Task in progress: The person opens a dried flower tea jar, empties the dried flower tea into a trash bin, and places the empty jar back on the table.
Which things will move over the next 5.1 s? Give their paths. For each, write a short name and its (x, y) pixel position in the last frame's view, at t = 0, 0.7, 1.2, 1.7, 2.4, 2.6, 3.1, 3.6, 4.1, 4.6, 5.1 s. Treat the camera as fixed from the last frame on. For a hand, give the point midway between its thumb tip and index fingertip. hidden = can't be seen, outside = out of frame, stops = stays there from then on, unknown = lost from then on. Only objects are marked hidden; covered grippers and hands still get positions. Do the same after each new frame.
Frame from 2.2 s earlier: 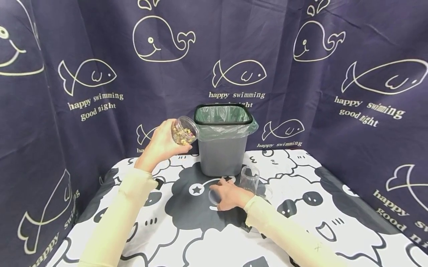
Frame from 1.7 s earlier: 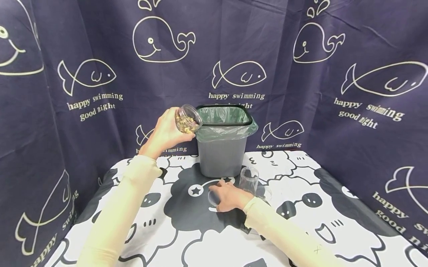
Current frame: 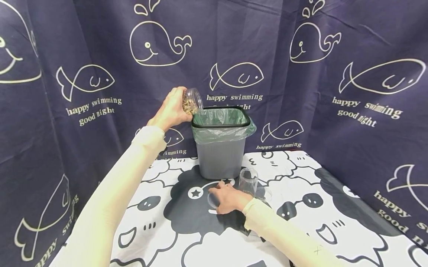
clear round jar: (191, 102) (194, 104) (196, 105) (198, 105) (199, 105) (200, 106) (202, 107) (208, 107) stops
dried flower tea: (188, 105) (192, 108) (193, 110) (195, 110) (197, 110) (198, 111) (200, 112) (203, 111) (203, 112) (204, 114) (207, 115)
left hand: (192, 103) (195, 106) (196, 106) (199, 105) (200, 104) (201, 104) (203, 105) (204, 104) (205, 103) (205, 106) (203, 107)
right hand: (217, 202) (217, 202) (217, 203) (215, 195) (222, 157) (227, 138) (224, 108) (215, 107) (215, 107) (216, 109) (220, 110)

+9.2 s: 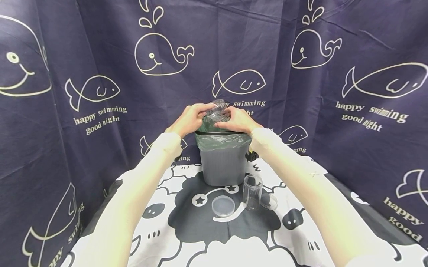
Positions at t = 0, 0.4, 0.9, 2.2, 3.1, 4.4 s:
clear round jar: (217, 111) (218, 111) (216, 110) (214, 113) (194, 108) (187, 162)
left hand: (213, 109) (213, 110) (213, 108) (214, 113) (196, 110) (191, 165)
right hand: (224, 118) (226, 115) (227, 112) (223, 110) (228, 111) (225, 149)

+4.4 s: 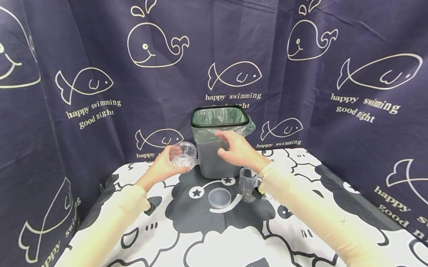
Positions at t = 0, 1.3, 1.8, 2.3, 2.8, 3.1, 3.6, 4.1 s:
clear round jar: (183, 156) (194, 185) (195, 188) (196, 192) stops
left hand: (187, 159) (199, 188) (199, 191) stops
right hand: (222, 143) (217, 180) (217, 187) (216, 193) stops

